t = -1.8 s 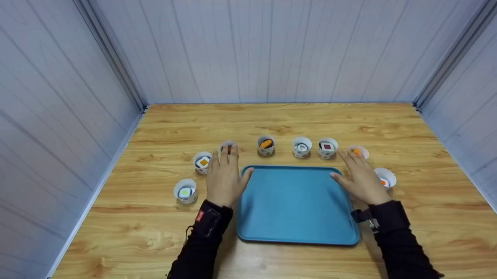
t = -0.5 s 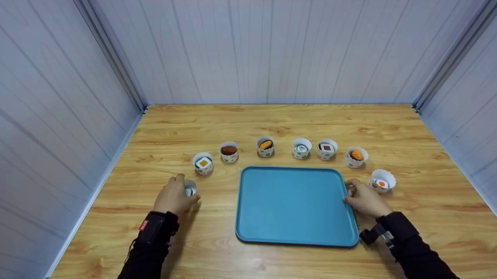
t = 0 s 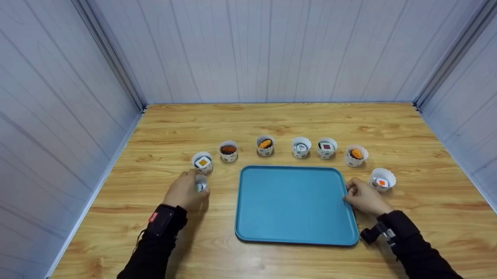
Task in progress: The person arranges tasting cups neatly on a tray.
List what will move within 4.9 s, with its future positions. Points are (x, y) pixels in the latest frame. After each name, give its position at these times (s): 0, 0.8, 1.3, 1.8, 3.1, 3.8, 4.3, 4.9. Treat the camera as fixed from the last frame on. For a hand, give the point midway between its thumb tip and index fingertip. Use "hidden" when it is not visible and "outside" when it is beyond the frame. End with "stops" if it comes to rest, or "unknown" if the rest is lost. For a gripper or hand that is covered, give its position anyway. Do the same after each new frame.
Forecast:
paper cup with green-centered sushi: (200, 184) (254, 173) stops
paper cup with yellow-centered sushi: (203, 162) (203, 162) (203, 162) (203, 162) (205, 164) (228, 160) (277, 167) (286, 172)
left hand: (200, 182) (253, 171) (255, 171) (244, 158) (203, 161) (230, 160) (276, 165) (282, 170)

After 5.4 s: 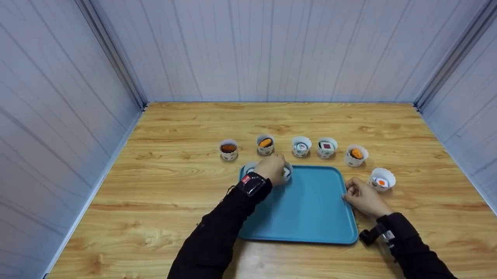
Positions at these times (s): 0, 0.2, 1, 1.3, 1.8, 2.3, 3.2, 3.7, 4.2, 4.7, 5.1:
paper cup with dark red roe sushi: (228, 150) (228, 150) (228, 150) (230, 148) (230, 148) (231, 147) (293, 155) (315, 170) (314, 173) (313, 173) (310, 174)
left hand: (283, 173) (284, 172) (234, 141) (226, 142) (227, 143) (231, 144) (292, 153) (311, 168) (311, 172) (311, 173) (311, 164)

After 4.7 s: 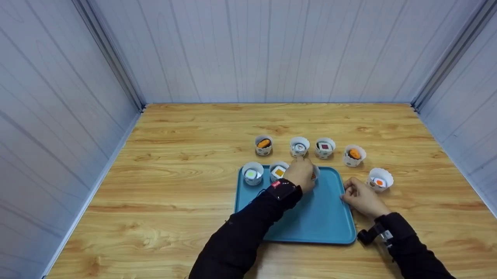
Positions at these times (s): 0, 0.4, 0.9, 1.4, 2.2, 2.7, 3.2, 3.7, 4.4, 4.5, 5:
paper cup with oblong orange sushi: (263, 146) (263, 146) (263, 146) (263, 146) (265, 149) (265, 150) (265, 145) (279, 154) (301, 177) (301, 178) (308, 176)
left hand: (309, 174) (309, 164) (285, 143) (270, 143) (267, 142) (264, 149) (264, 146) (277, 155) (299, 176) (299, 177) (278, 168)
right hand: (340, 191) (340, 192) (340, 191) (340, 192) (340, 191) (340, 191) (339, 191) (335, 173) (295, 175) (293, 176) (302, 174)

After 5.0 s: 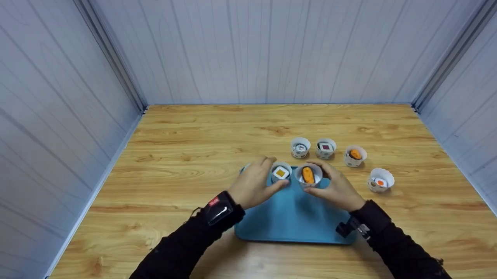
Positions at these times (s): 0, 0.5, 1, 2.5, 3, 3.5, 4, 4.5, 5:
paper cup with oblong orange sushi: (309, 176) (332, 169) (331, 174) stops
paper cup with orange-centered white sushi: (381, 181) (381, 181) (381, 181) (381, 181) (381, 181) (376, 180) (368, 175) (331, 167) (279, 186)
left hand: (279, 168) (238, 185) (239, 195) stops
right hand: (303, 175) (325, 167) (324, 170) (345, 159) (365, 165) (370, 174) (362, 169) (322, 163) (270, 182)

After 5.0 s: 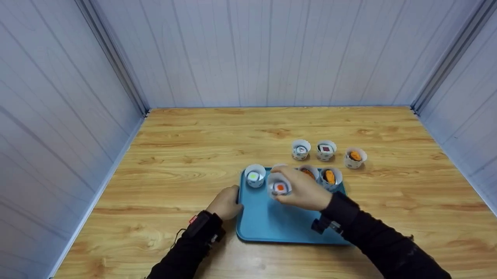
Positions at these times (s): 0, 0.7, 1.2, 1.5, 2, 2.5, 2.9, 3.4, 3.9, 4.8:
paper cup with orange-centered white sushi: (280, 187) (259, 213) stops
paper cup with orange roe sushi: (355, 158) (355, 158) (355, 158) (355, 158) (355, 158) (355, 158) (355, 158) (355, 158) (356, 159) (329, 154)
right hand: (271, 183) (250, 209) (250, 211) (254, 200) (292, 168) (342, 144) (351, 147) (352, 154) (352, 154) (323, 151)

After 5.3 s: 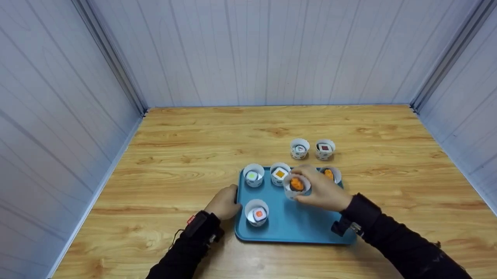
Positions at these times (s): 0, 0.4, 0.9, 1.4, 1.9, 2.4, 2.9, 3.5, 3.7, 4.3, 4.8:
paper cup with orange roe sushi: (297, 186) (285, 202) (284, 209) stops
right hand: (289, 184) (279, 202) (278, 207) (278, 200) (314, 152) (332, 131) (324, 139) (320, 144) (321, 146) (324, 139) (317, 150)

